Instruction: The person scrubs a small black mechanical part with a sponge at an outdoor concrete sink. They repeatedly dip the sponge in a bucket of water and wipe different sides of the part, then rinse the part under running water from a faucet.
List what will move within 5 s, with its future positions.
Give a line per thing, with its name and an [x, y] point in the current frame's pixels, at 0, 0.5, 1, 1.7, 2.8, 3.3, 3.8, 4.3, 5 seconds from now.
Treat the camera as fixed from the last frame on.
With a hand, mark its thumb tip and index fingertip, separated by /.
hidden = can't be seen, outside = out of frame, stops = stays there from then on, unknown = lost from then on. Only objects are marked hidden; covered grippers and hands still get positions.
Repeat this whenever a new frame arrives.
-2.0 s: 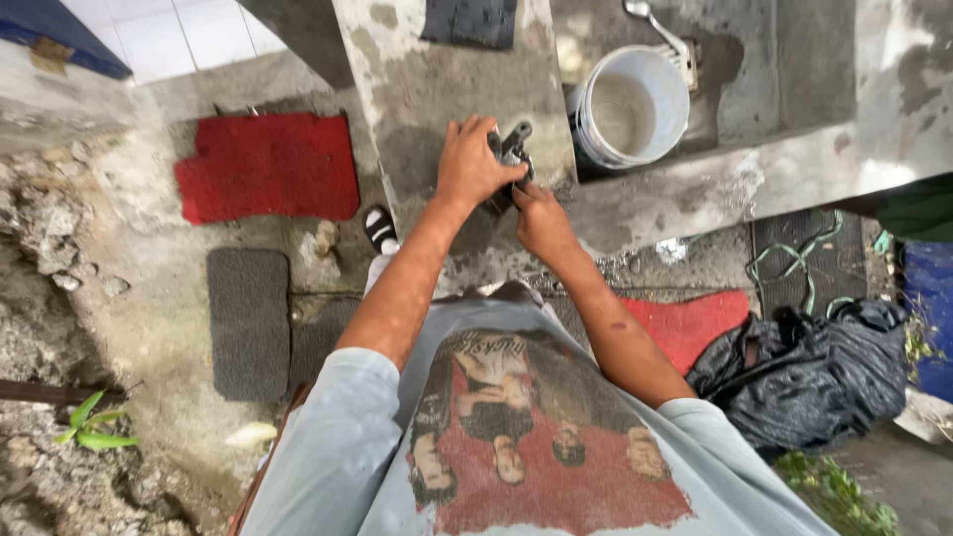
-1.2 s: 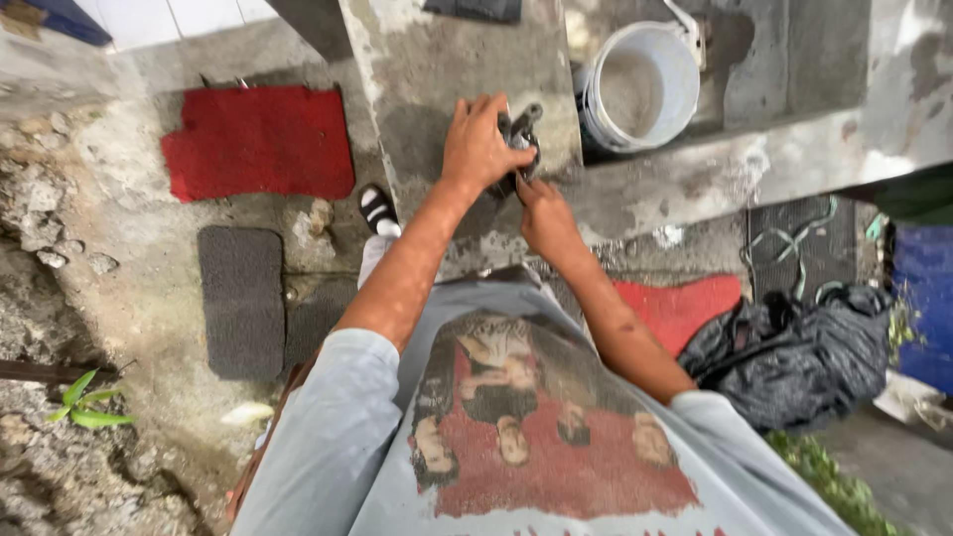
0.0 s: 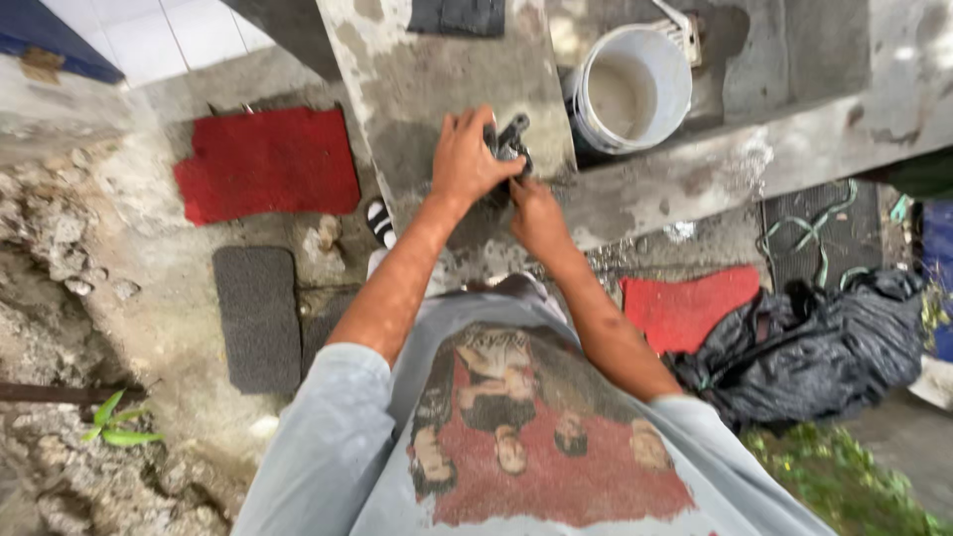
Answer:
black metal mechanical part: [509, 150] [510, 147] [509, 145] [508, 146] [508, 149] [508, 147] [476, 151] [473, 160] [486, 140]
small black scrubbing sponge: hidden hidden hidden hidden [505, 192] [510, 191] [594, 157] [569, 154] [524, 150]
left hand: [518, 165]/[491, 121] [517, 162]/[492, 123] [516, 158]/[491, 119] [516, 161]/[492, 124] [518, 163]/[493, 122] [514, 164]/[488, 121] [493, 160]/[459, 138] [486, 165]/[448, 140] [500, 141]/[464, 115]
right hand: [521, 212]/[508, 190] [523, 215]/[511, 183] [521, 207]/[508, 177] [520, 206]/[504, 180] [522, 207]/[507, 181] [521, 212]/[503, 177] [601, 165]/[596, 155] [574, 133]/[583, 131] [522, 162]/[514, 167]

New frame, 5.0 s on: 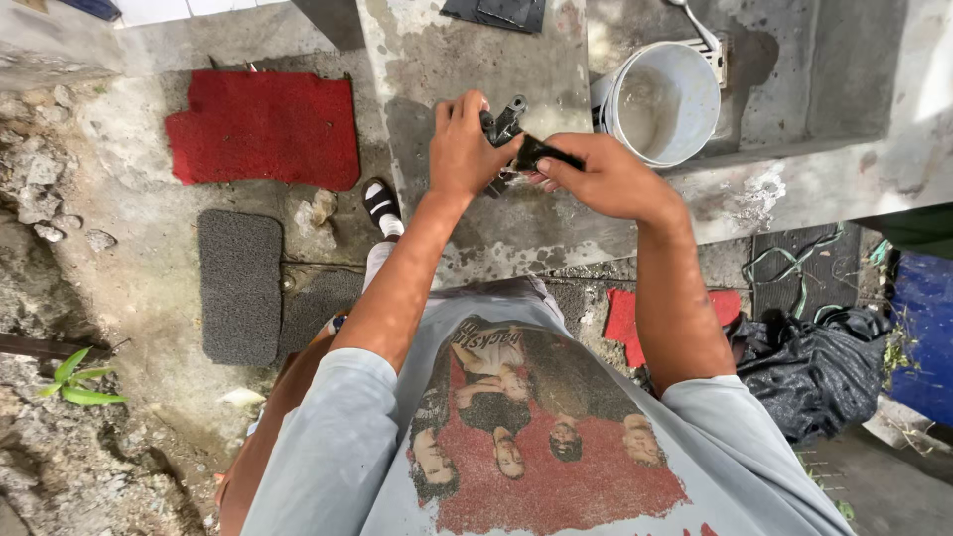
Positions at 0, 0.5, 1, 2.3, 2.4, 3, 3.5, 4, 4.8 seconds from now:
small black scrubbing sponge: [545, 153] [541, 152] [515, 178] [507, 191] [503, 186] [507, 182] [506, 192] stops
left hand: [518, 139]/[485, 108] [523, 134]/[494, 99] [521, 136]/[483, 102] [521, 150]/[489, 107] [520, 154]/[488, 111] [524, 151]/[490, 109] [522, 156]/[490, 112] stops
right hand: [541, 166]/[532, 169] [538, 163]/[541, 167] [523, 196]/[507, 166] [517, 207]/[503, 176] [518, 211]/[502, 173] [519, 198]/[511, 170] [511, 209]/[508, 176] [521, 213]/[509, 178] [519, 214]/[503, 172]

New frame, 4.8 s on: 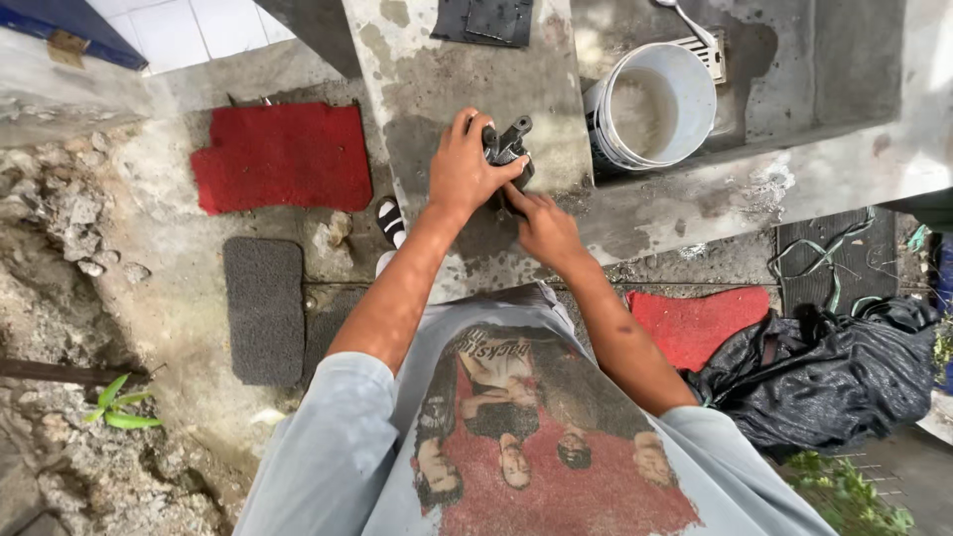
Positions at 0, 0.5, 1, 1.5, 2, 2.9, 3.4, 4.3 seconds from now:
small black scrubbing sponge: [511, 201] [511, 204] [576, 187] [625, 143] [586, 144] [527, 196] [517, 199] [512, 200]
right hand: [525, 224]/[506, 183] [529, 225]/[509, 182] [570, 202]/[567, 180] [616, 140]/[616, 136] [585, 149]/[567, 151] [519, 211]/[511, 184] [520, 211]/[512, 185] [514, 210]/[511, 197]

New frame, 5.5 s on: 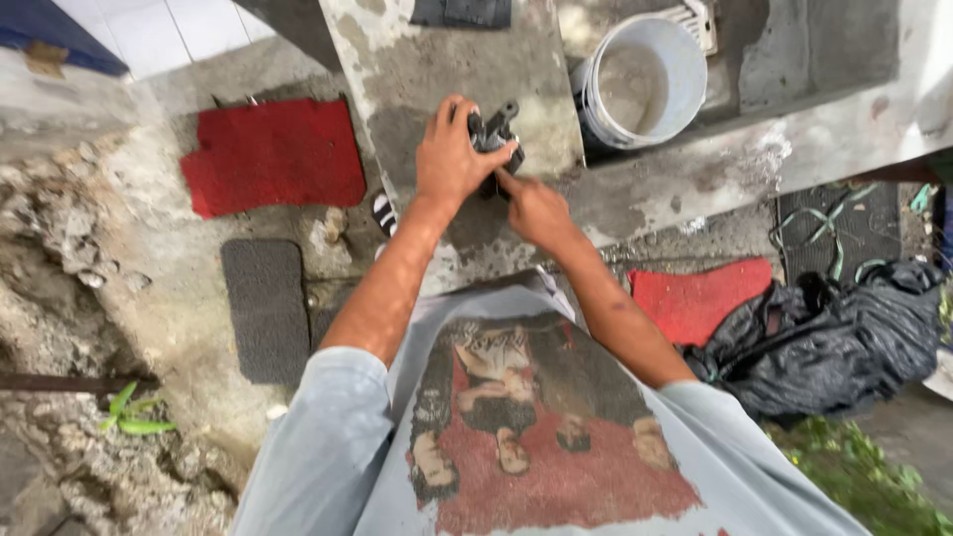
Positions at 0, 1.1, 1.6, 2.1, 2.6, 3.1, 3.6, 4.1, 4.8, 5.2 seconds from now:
black metal mechanical part: [496, 140] [496, 140] [499, 141] [498, 144] [499, 156] [487, 148] [479, 137] [483, 140] [464, 140] [489, 159]
small black scrubbing sponge: [500, 185] [508, 196] [504, 196] [577, 168] [641, 94] [594, 105] [506, 133] [666, 93] [640, 89] [476, 114]
left hand: [511, 151]/[472, 113] [510, 152]/[473, 112] [512, 144]/[473, 104] [514, 147]/[475, 108] [512, 163]/[472, 119] [500, 135]/[446, 99] [486, 153]/[450, 105] [474, 152]/[438, 99] [493, 199]/[489, 172] [477, 150]/[442, 100]
right hand: [521, 212]/[500, 171] [517, 208]/[496, 173] [521, 212]/[503, 171] [580, 195]/[569, 171] [625, 96]/[628, 85] [588, 102]/[579, 104] [510, 145]/[497, 125] [674, 58]/[671, 78] [627, 68]/[620, 75] [484, 119]/[464, 102]

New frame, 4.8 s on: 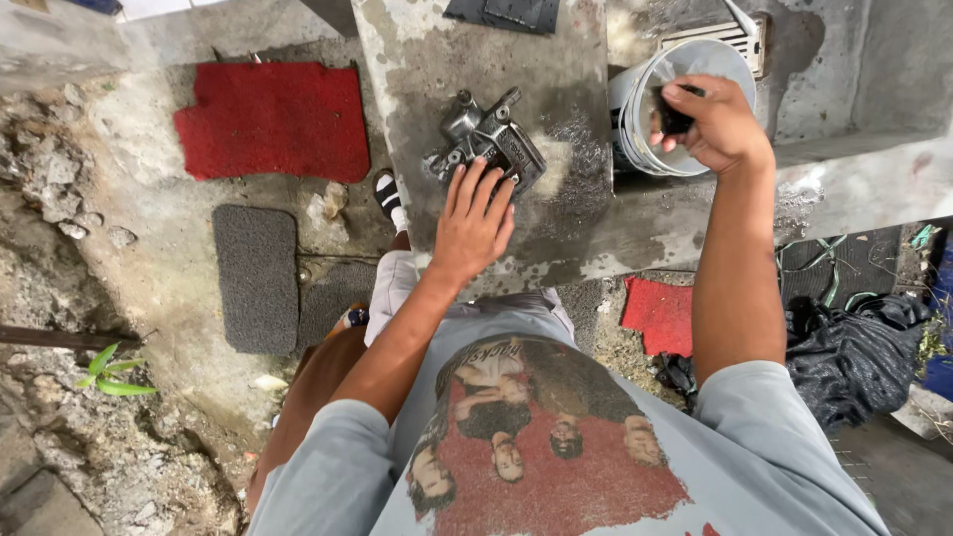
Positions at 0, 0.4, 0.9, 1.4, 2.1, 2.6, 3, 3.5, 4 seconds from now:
black metal mechanical part: [485, 141] [509, 164] [495, 148] [495, 156] [524, 149] [550, 145] [558, 152] [536, 142] [554, 127]
small black scrubbing sponge: [677, 109] [505, 121] [686, 99] [680, 110] [602, 152] [584, 172] [682, 134] [635, 128] [544, 165]
left hand: [508, 206]/[508, 179] [498, 152]/[468, 97] [505, 131]/[449, 87] [490, 97]/[471, 92] [537, 166]/[527, 88] [553, 155]/[543, 118] [555, 147]/[570, 101] [518, 166]/[510, 120] [535, 105]/[523, 136]
right hand: [668, 86]/[657, 91] [513, 128]/[494, 107] [684, 97]/[683, 90] [668, 91]/[661, 86] [609, 152]/[602, 139] [590, 177]/[592, 162] [688, 131]/[690, 120] [626, 129]/[620, 115] [545, 183]/[541, 158]

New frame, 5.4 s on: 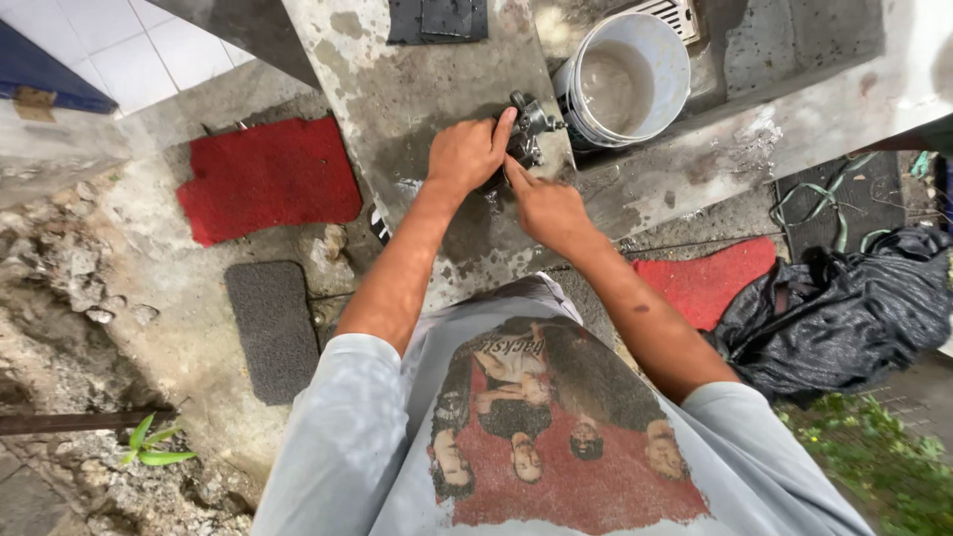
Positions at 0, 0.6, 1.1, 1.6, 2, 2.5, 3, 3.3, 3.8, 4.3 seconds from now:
small black scrubbing sponge: hidden [569, 145] [572, 168] [594, 174] [596, 180] [570, 176] [532, 175] [525, 167] [513, 173] [515, 177]
right hand: [524, 198]/[509, 155] [583, 156]/[570, 161] [569, 178]/[574, 168] [584, 179]/[608, 172] [586, 185]/[593, 169] [557, 177]/[558, 160] [524, 178]/[520, 152] [515, 181]/[511, 152] [515, 183]/[509, 159] [516, 190]/[507, 164]

